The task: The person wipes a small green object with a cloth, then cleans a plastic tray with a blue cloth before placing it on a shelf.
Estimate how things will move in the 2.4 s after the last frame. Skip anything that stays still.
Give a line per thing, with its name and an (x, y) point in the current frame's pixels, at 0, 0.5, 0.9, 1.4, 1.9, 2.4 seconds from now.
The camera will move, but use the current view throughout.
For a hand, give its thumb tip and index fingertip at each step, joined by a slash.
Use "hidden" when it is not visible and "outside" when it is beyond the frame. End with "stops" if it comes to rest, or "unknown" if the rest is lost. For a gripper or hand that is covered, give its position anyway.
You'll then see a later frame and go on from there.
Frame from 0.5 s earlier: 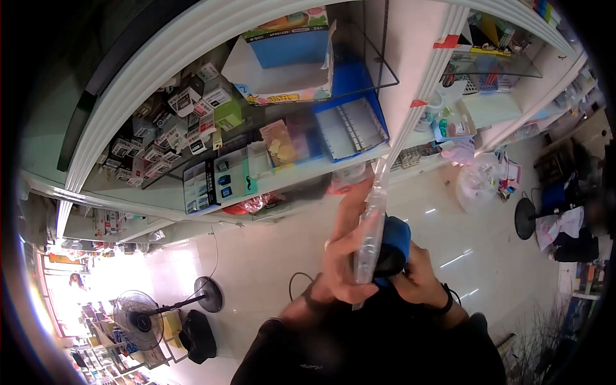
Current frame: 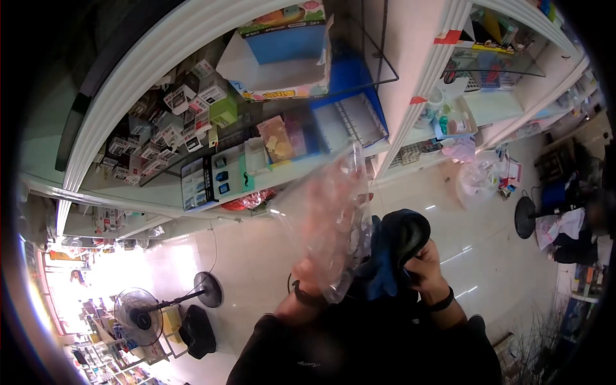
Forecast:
clear plastic tray with round wells: (329, 217) (328, 219) (337, 213) (332, 210) (414, 335) (397, 280)
blue cloth: (395, 250) (383, 258) (374, 251) (415, 236) (424, 226) (428, 213)
left hand: (320, 261)/(338, 190) (308, 251)/(349, 188) (301, 235)/(348, 176) (276, 209)/(321, 161) (332, 361)/(401, 300) (317, 303)/(346, 235)
right hand: (398, 258)/(395, 238) (381, 289)/(369, 277) (381, 274)/(372, 262) (440, 241)/(426, 213) (454, 226)/(437, 211) (454, 212)/(434, 195)

